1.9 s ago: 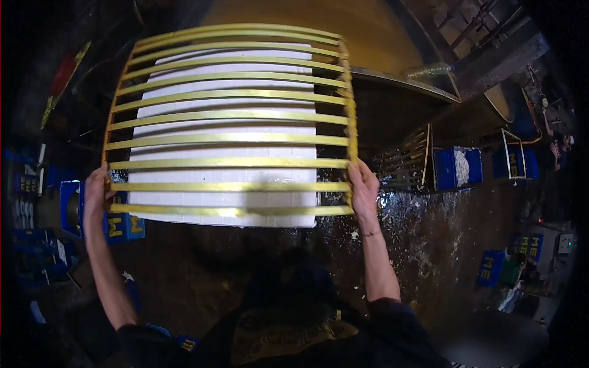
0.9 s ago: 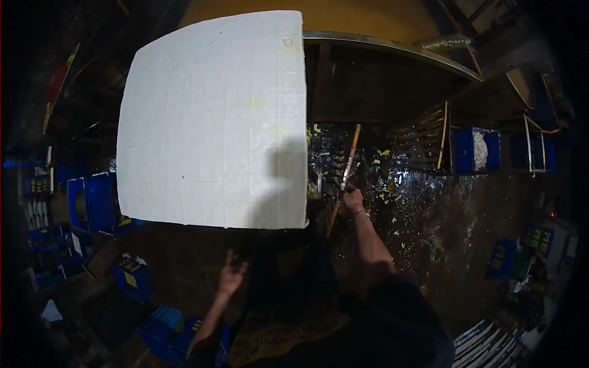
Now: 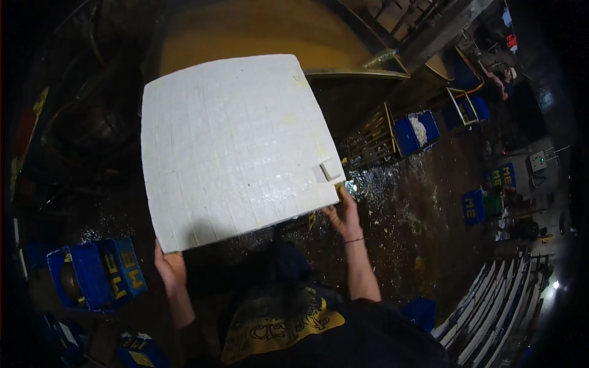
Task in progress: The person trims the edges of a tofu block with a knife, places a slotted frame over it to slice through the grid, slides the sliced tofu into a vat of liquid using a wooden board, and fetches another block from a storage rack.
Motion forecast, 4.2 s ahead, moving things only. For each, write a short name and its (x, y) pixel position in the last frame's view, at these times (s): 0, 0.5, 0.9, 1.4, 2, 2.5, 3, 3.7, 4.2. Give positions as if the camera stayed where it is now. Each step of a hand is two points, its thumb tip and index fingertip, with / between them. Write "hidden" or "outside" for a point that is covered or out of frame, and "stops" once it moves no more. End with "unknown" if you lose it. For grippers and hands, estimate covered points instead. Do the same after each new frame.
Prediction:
white tofu block: (237, 147) (233, 118) (237, 69) (246, 64) (235, 50) (218, 55) (203, 60) (203, 60) hidden
brown wooden board: hidden (337, 142) (244, 92) (248, 75) (233, 49) (197, 33) (205, 21) (224, 111) (239, 146)
left hand: (155, 241)/(160, 226) (147, 197)/(154, 182) (156, 107)/(165, 96) (161, 100)/(150, 106) (169, 158)/(159, 151) (173, 163)/(160, 159) (163, 139)/(151, 142) (205, 140)/(239, 130) (237, 217)/(232, 213)
right hand: (343, 186)/(330, 184) (336, 147)/(325, 136) (321, 73)/(315, 69) (312, 46)/(307, 41) (240, 14)/(245, 15) (180, 51)/(193, 35) (206, 0)/outside (263, 221)/(203, 198) (318, 103)/(317, 112)

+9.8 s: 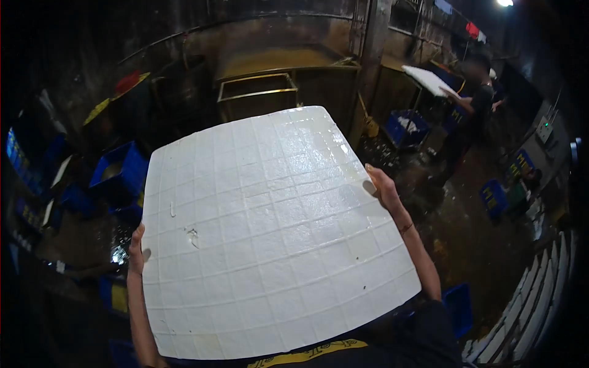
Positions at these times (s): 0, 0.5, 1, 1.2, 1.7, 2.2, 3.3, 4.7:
white tofu block with a nick: (271, 235) (262, 235) (242, 237) (246, 241) (239, 243) (227, 241) stops
left hand: (130, 224)/(141, 215) (156, 220)/(163, 209) (165, 241)/(163, 228) (171, 245)/(167, 232) (192, 216)/(175, 209) (276, 165)/(262, 155) unknown
right hand: (369, 165)/(352, 166) (358, 185)/(342, 187) (303, 197)/(295, 198) (303, 198)/(295, 202) (306, 198)/(302, 200) (362, 253)/(360, 253) unknown

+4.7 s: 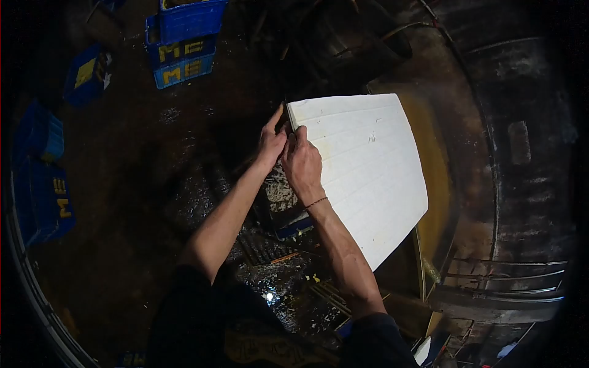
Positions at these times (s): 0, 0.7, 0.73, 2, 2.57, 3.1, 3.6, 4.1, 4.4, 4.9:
white tofu block with a nick: (364, 166) (364, 166) (364, 166) (361, 185) stops
kitchen knife with black handle: (290, 124) (330, 238) (333, 242) (388, 288) (424, 222) (408, 241) (388, 263) (362, 285) (391, 319) (308, 242)
white tofu trimmings: hidden hidden hidden hidden hidden hidden (391, 247) (367, 281) (407, 280) (216, 159)
left hand: (286, 123)/(281, 102) (323, 195)/(318, 190) (326, 202)/(320, 197) (365, 143)/(358, 129) (407, 229)/(414, 221) (421, 219)/(420, 213) (396, 246)/(394, 243) (369, 279)/(366, 272) (414, 274)/(404, 270) (228, 146)/(229, 160)
right hand: (290, 137)/(298, 135) (329, 245)/(334, 241) (331, 251)/(336, 246) (382, 295)/(382, 291) (418, 225)/(417, 225) (416, 228)/(417, 228) (384, 267)/(389, 264) (351, 296)/(367, 291) (382, 330)/(391, 322) (290, 267)/(307, 256)

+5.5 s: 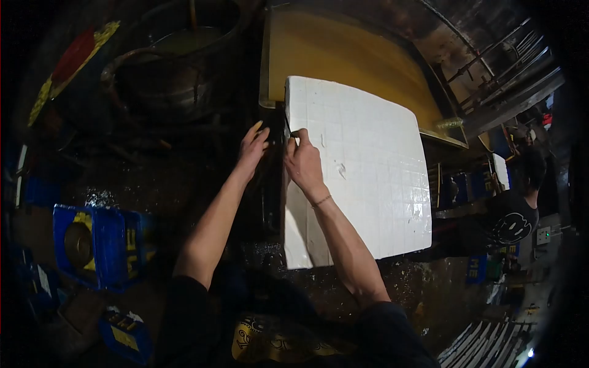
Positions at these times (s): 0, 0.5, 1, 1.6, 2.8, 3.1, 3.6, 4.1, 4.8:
yellow slotted cutting frame: hidden hidden hidden hidden hidden (373, 212) (419, 235) (354, 174) (339, 163)
white tofu block with a nick: (359, 170) (359, 170) (359, 170) (359, 170) (354, 188) (349, 174) stops
kitchen knife with black handle: (288, 127) (281, 83) (281, 153) (278, 270) (381, 240) (390, 236) (501, 231) (452, 231) (440, 220)
left hand: (268, 127)/(262, 121) (285, 90)/(287, 75) (292, 109)/(288, 111) (278, 239)/(283, 244) (284, 248)/(271, 239) (336, 294)/(321, 289) (395, 299)/(391, 297) (337, 221)/(326, 213) (314, 190)/(304, 180)
right hand: (292, 137)/(296, 134) (277, 89)/(285, 88) (276, 160)/(284, 151) (272, 291)/(278, 281) (365, 246)/(369, 244) (384, 242)/(386, 244) (489, 241)/(485, 235) (442, 246)/(441, 237) (433, 233)/(434, 222)

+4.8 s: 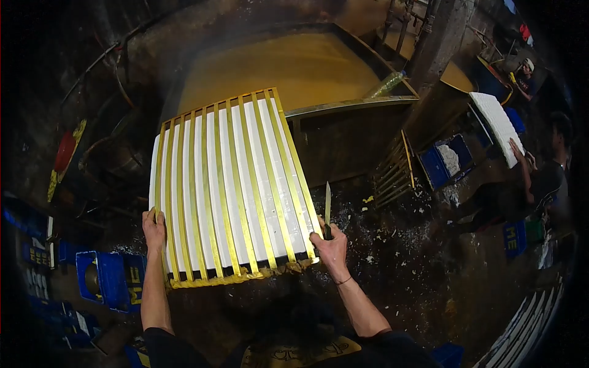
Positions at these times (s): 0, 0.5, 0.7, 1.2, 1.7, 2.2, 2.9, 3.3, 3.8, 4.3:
kitchen knife with black handle: (328, 212) (326, 212) (329, 211) (335, 209) (303, 221) (267, 258) (264, 102) (286, 223) (244, 95) (231, 116)
left hand: (159, 211)/(155, 205) (158, 230)/(149, 222) (161, 267)/(157, 268) (164, 273)/(168, 271) (165, 277)/(149, 274) (246, 252)/(248, 246) (235, 206)/(223, 179) (235, 206)/(222, 179) (233, 204)/(221, 179) (231, 202)/(220, 178)
right hand: (314, 233)/(318, 216) (314, 234)/(319, 221) (313, 232)/(319, 221) (315, 230)/(317, 218) (308, 257)/(305, 238) (256, 255)/(256, 243) (257, 108)/(264, 102) (280, 222)/(284, 219) (240, 98)/(246, 95) (223, 121)/(230, 119)

